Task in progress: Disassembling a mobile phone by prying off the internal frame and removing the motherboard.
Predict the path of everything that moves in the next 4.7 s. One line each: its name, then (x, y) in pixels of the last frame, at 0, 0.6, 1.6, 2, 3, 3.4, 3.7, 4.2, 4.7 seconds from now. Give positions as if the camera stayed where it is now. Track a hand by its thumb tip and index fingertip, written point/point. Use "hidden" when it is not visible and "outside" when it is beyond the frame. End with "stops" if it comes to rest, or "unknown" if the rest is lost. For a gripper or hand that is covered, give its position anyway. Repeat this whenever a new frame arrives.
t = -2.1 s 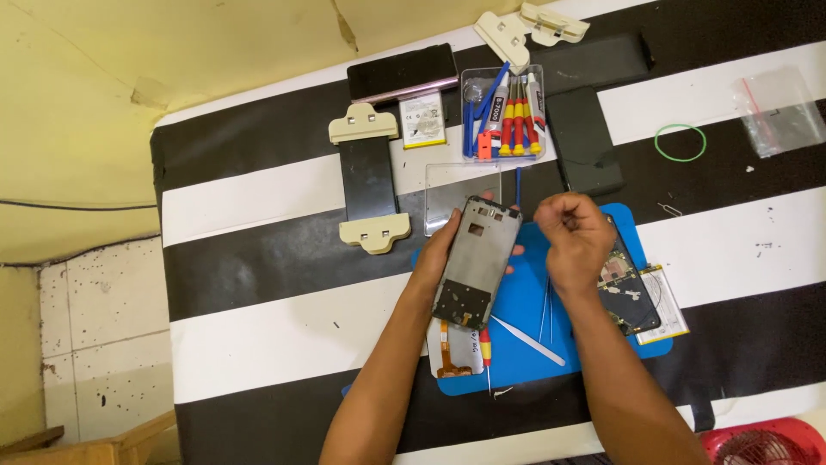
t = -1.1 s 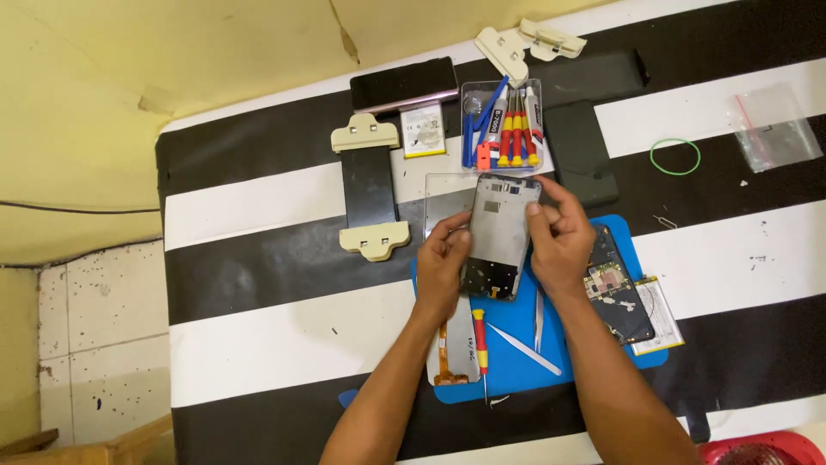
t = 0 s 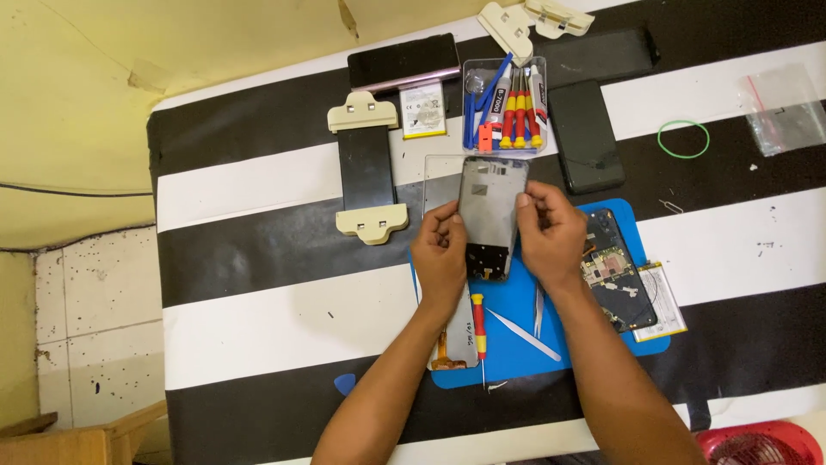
grey metal phone midframe: (490, 217) (492, 217) (482, 229) (480, 230) (480, 233) (475, 236) stops
left hand: (455, 219)/(459, 206) (454, 217)/(459, 204) (468, 210)/(475, 207) (456, 209)/(466, 209) (463, 219)/(468, 215) (457, 215)/(468, 213) (456, 215)/(465, 215) (447, 230)/(452, 214) (455, 225)/(454, 222)
right hand: (521, 194)/(517, 189) (528, 191)/(522, 186) (507, 207)/(502, 206) (506, 208)/(502, 206) (506, 211)/(500, 210) (498, 216)/(493, 214) stops

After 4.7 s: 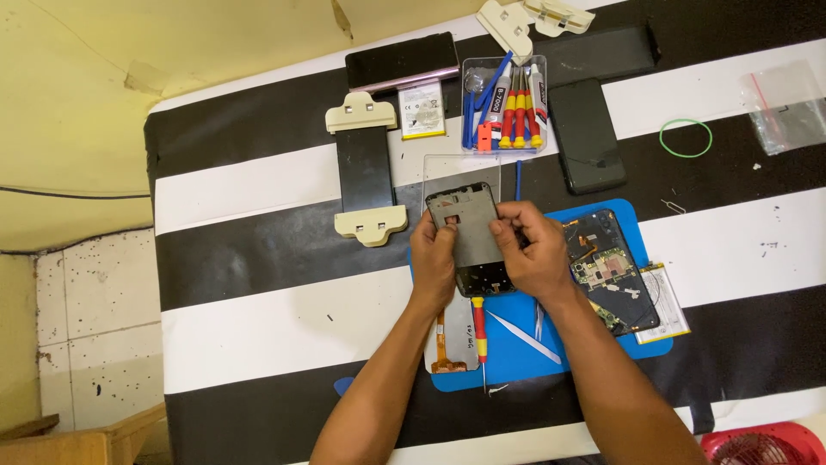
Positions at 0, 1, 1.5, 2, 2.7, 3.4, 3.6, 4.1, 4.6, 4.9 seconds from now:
grey metal phone midframe: (471, 239) (489, 212) (485, 208) (486, 208) (487, 208) (487, 206) (491, 208) (497, 213) (500, 218) (491, 211)
thin dark-handled pry tool: hidden hidden hidden (497, 222) (506, 228) (496, 240) (509, 230) (508, 241) (511, 246) (519, 227)
left hand: (455, 223)/(454, 221) (477, 225)/(473, 207) (478, 229)/(471, 212) (479, 228)/(471, 220) (478, 229)/(470, 223) (477, 231)/(466, 230) (481, 230)/(470, 232) (485, 237)/(476, 234) (486, 240)/(478, 229) (477, 235)/(470, 222)
right hand: (497, 220)/(491, 217) (521, 216)/(523, 181) (493, 220)/(494, 218) (501, 219)/(495, 223) (504, 220)/(498, 231) (491, 228)/(485, 239) (504, 220)/(500, 231) (501, 229)/(499, 240) (507, 236)/(501, 240) (523, 223)/(519, 225)

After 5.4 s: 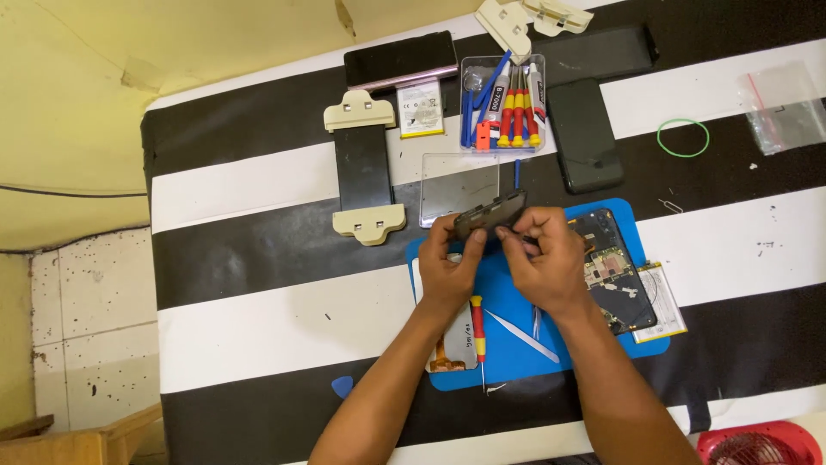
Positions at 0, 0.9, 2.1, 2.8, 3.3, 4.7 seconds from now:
grey metal phone midframe: (490, 217) (493, 222) (484, 201) (499, 223) (472, 214) (459, 228)
thin dark-handled pry tool: (523, 236) (548, 249) hidden hidden hidden hidden
left hand: (476, 232)/(472, 221) (439, 236)/(441, 190) (478, 237)/(445, 185) (469, 224)/(470, 210) (444, 206)/(450, 192) (431, 234)/(492, 203)
right hand: (504, 233)/(517, 232) (515, 230)/(510, 232) (524, 220)/(505, 220) (543, 204)/(532, 192) (512, 225)/(511, 252) (500, 230)/(495, 239)

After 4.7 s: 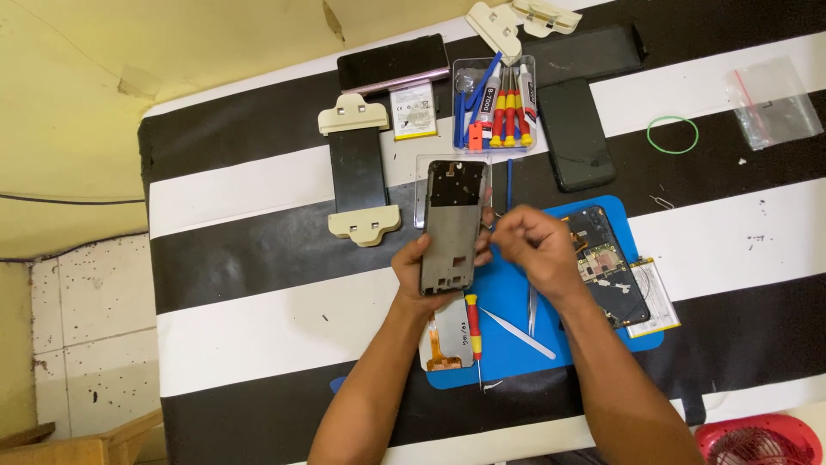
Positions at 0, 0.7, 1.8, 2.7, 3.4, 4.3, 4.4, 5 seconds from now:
grey metal phone midframe: (453, 226) (459, 224) (447, 233) (443, 238) (508, 292) stops
phone motherboard: (598, 261) (598, 261) (598, 261) (598, 261) (598, 261) (598, 261) (598, 261) (584, 273)
small green charging board: hidden hidden (593, 302) (592, 302) (589, 286) (519, 243) stops
left hand: (426, 232)/(486, 200) (467, 227)/(457, 226) (446, 235)/(443, 220) (440, 231)/(437, 228) (494, 296)/(508, 250) (496, 287)/(505, 247) (498, 286)/(506, 247) (502, 280)/(505, 244)
right hand: (494, 227)/(489, 236) (490, 224)/(492, 220) (687, 263)/(685, 257) (583, 313)/(598, 294) (586, 298)/(595, 281) (589, 307)/(600, 294) (598, 303)/(610, 293) (596, 289)/(596, 253)

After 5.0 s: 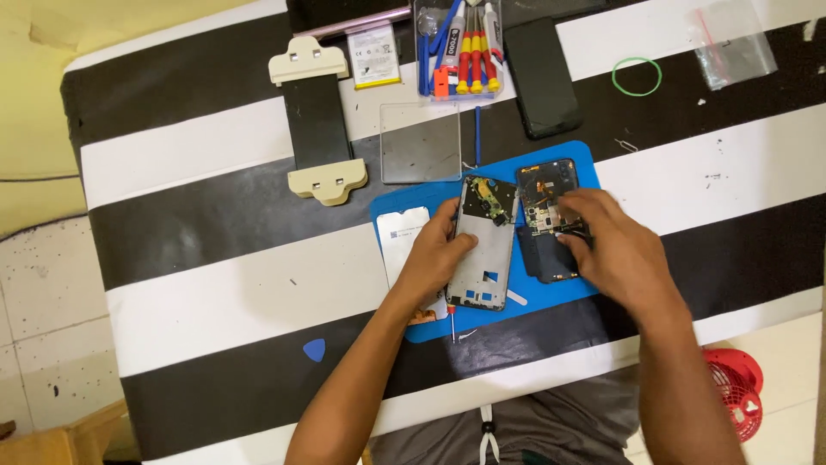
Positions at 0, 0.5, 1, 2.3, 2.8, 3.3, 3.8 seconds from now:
grey metal phone midframe: (481, 243) (482, 243) (487, 255) (474, 232) (482, 232) (500, 223) (527, 225)
phone motherboard: (552, 217) (575, 206) (502, 212) (471, 194) (476, 194) (498, 184) (534, 185)
black plastic speaker cover: (527, 253) (527, 253) hidden (514, 258) (481, 269) (511, 257) (551, 257)
dark phone back cover: (552, 221) (552, 221) (552, 221) (552, 221) (552, 221) (568, 217) (584, 214)
left hand: (473, 235)/(474, 199) (472, 236)/(477, 204) (484, 235)/(493, 208) (464, 209)/(466, 192) (465, 211)/(469, 194) (490, 213)/(460, 179) (511, 212)/(483, 180)
right hand: (564, 238)/(564, 203) (587, 235)/(591, 182) (519, 241)/(512, 191) (529, 278)/(524, 255) (594, 241)/(602, 232) (602, 240)/(602, 235) (585, 249)/(579, 233)

